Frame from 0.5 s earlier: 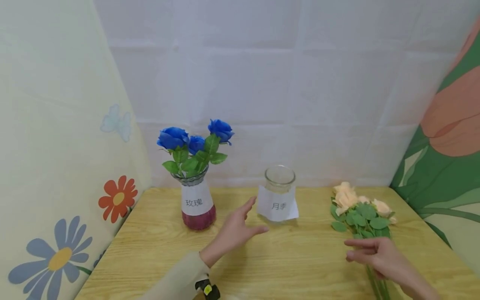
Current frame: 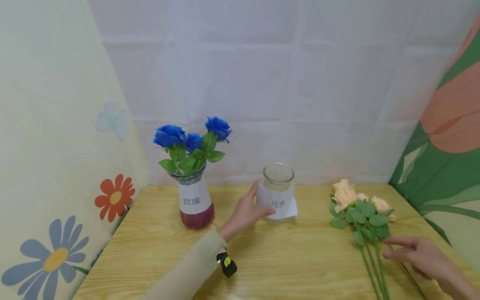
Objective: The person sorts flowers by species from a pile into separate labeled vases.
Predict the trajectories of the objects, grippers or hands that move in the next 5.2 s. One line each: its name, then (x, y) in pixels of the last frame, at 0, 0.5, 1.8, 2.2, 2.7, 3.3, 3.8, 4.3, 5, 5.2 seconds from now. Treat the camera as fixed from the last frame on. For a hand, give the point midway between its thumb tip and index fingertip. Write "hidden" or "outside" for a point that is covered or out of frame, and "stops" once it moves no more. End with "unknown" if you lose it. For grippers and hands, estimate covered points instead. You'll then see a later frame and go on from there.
peach rose with short stem: (377, 228) (377, 228) (380, 228) (383, 223) (374, 216) (354, 203) (340, 196) (328, 192) (320, 156) (321, 143)

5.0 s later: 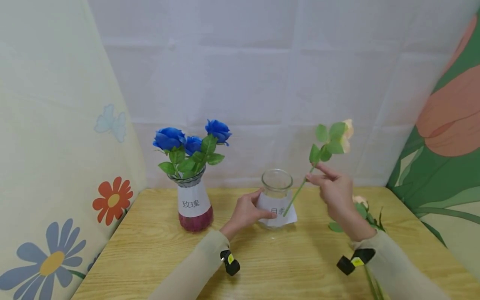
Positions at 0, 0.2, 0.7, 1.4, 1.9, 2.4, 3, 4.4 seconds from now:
peach rose with short stem: (319, 158) (320, 146) (317, 131) (280, 154) (265, 169) stops
right hand: (303, 168) (302, 153) (298, 142) (270, 169) (291, 183) (336, 224) (361, 247) (353, 242)

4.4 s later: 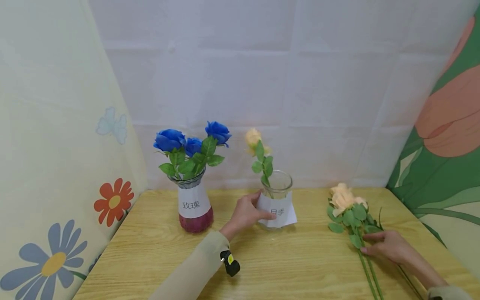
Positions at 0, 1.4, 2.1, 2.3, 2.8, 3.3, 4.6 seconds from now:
peach rose with long leafy stem: (361, 233) (366, 226) (361, 216) (358, 215) (351, 209) (340, 202) (317, 159)
right hand: (353, 243) (358, 237) (354, 230) (351, 228) (341, 227) (327, 220) (301, 177)

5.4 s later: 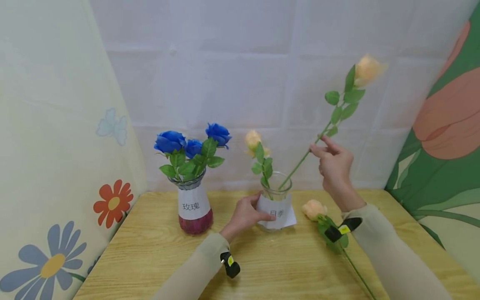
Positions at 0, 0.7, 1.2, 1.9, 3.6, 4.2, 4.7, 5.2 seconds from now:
peach rose with long leafy stem: (329, 125) (290, 150) (281, 162) stops
peach rose with large bloom: (340, 244) (340, 244) (340, 244) (340, 244) (349, 244) (348, 244) (340, 242) (335, 231)
right hand: (307, 139) (279, 164) (282, 175) (324, 222) (341, 251) (342, 252) (334, 251) (329, 242)

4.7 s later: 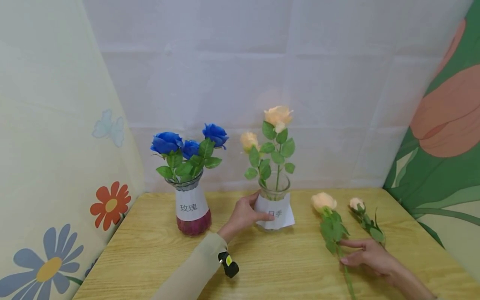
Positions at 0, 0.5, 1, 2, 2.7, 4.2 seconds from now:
peach rose with large bloom: (337, 242) (332, 230) (331, 209) (315, 168) (312, 139) (269, 170)
right hand: (333, 251) (328, 241) (323, 220) (304, 178) (300, 147) (275, 173)

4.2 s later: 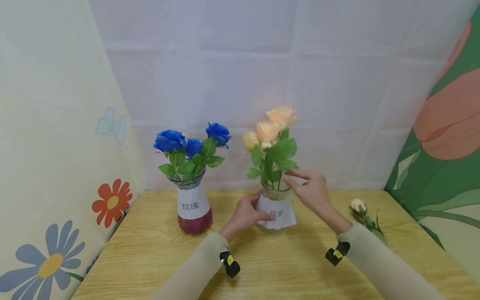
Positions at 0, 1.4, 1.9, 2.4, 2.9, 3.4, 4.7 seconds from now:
peach rosebud with dark stem: (382, 240) (382, 240) (383, 243) (378, 243) (374, 243) (368, 241) (336, 228)
right hand: (277, 173) (381, 243) (383, 252) (374, 252) (369, 250) (359, 247) (327, 237)

